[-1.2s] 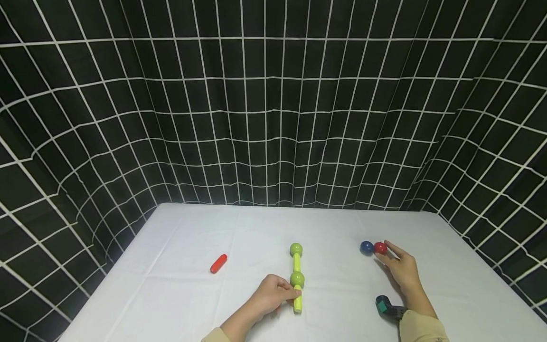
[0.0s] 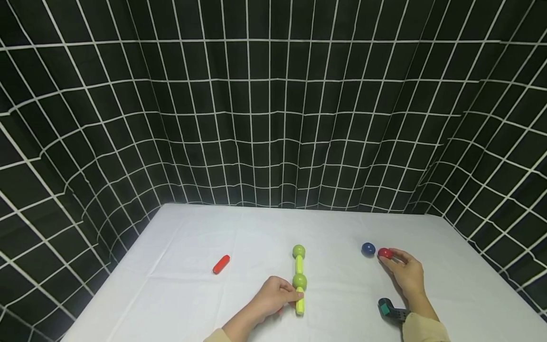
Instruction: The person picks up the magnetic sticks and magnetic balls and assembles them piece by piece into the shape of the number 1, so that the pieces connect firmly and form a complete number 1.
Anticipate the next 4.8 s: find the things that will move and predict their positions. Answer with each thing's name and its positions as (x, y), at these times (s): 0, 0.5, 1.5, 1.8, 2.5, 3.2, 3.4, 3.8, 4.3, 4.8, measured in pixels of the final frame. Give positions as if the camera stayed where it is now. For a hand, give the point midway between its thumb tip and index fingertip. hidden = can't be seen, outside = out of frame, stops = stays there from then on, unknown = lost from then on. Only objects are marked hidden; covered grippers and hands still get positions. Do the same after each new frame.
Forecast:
green magnetic ball-and-stick chain: (299, 279) (300, 280) (299, 279) (300, 278) (299, 278) (298, 277) (298, 276) (297, 273) (293, 269) (293, 270)
red magnetic ball: (385, 255) (385, 257) (377, 264) (370, 267) (346, 274) (329, 281) (322, 284) (316, 289) (307, 297) (300, 305)
left hand: (307, 296) (307, 297) (306, 296) (306, 296) (305, 295) (305, 294) (305, 293) (304, 289) (301, 286) (301, 285)
right hand: (392, 254) (393, 257) (384, 263) (377, 266) (352, 274) (334, 282) (328, 286) (321, 291) (310, 299) (304, 307)

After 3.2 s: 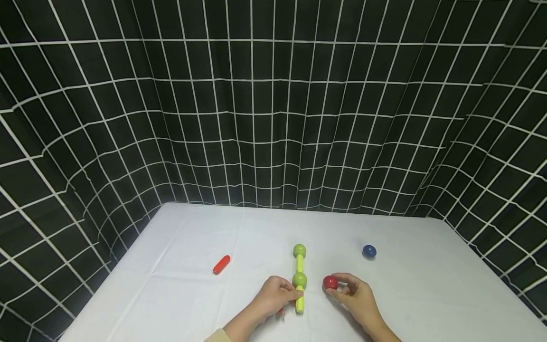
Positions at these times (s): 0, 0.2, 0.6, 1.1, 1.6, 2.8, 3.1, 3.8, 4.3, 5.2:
red magnetic ball: (330, 283) (323, 286) (317, 291) (307, 298) (301, 306) (296, 310) stops
left hand: (306, 296) (306, 294) (305, 291) (302, 287) (301, 287) (302, 288) (302, 288) (263, 257) (242, 251) (226, 261)
right hand: (335, 284) (328, 288) (321, 293) (311, 301) (305, 309) stops

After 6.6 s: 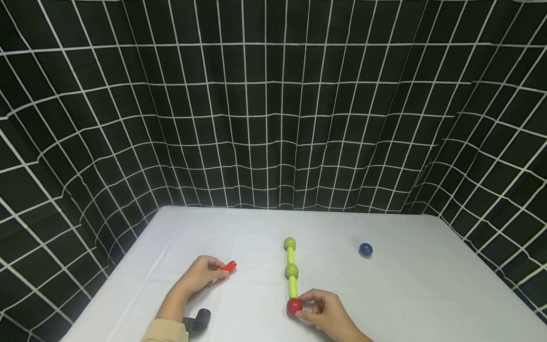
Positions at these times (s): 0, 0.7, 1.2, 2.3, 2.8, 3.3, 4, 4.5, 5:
green magnetic ball-and-stick chain: (291, 269) (291, 266) (289, 260) (289, 253) stops
red magnetic ball: (294, 307) (293, 302) (291, 294) (291, 287) stops
red magnetic stick: (227, 268) (237, 260) (245, 260) (272, 292) (276, 295) (276, 296) (281, 302) (289, 305) (292, 306)
left hand: (232, 272) (245, 264) (252, 263) (281, 296) (283, 298) (283, 297) (288, 304) (295, 307) (299, 307)
right hand: (301, 308) (300, 304) (298, 296) (297, 288) stops

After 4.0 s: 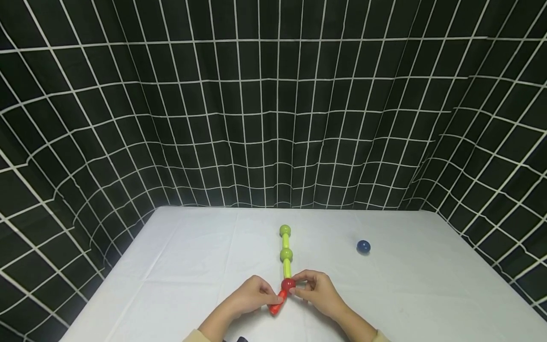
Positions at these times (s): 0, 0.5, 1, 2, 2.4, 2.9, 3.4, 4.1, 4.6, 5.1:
red magnetic stick: (279, 302) (286, 305) stops
left hand: (286, 303) (293, 306) (297, 306) stops
right hand: (295, 286) (295, 286) (295, 286) (296, 285) (312, 269) (333, 258) (356, 248) (367, 245) (372, 246) (369, 249)

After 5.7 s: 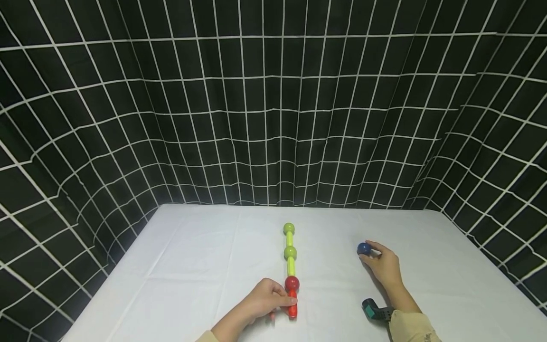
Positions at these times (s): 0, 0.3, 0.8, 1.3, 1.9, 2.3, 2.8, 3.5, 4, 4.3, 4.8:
blue magnetic ball: (364, 250) (364, 250) (364, 250) (364, 251) (350, 259) (344, 263) (333, 274) (320, 288) (314, 302) (310, 311) (307, 318)
right hand: (371, 250) (370, 250) (370, 251) (369, 252) (356, 258) (350, 263) (337, 275) (324, 290) (317, 303) (312, 313) (309, 320)

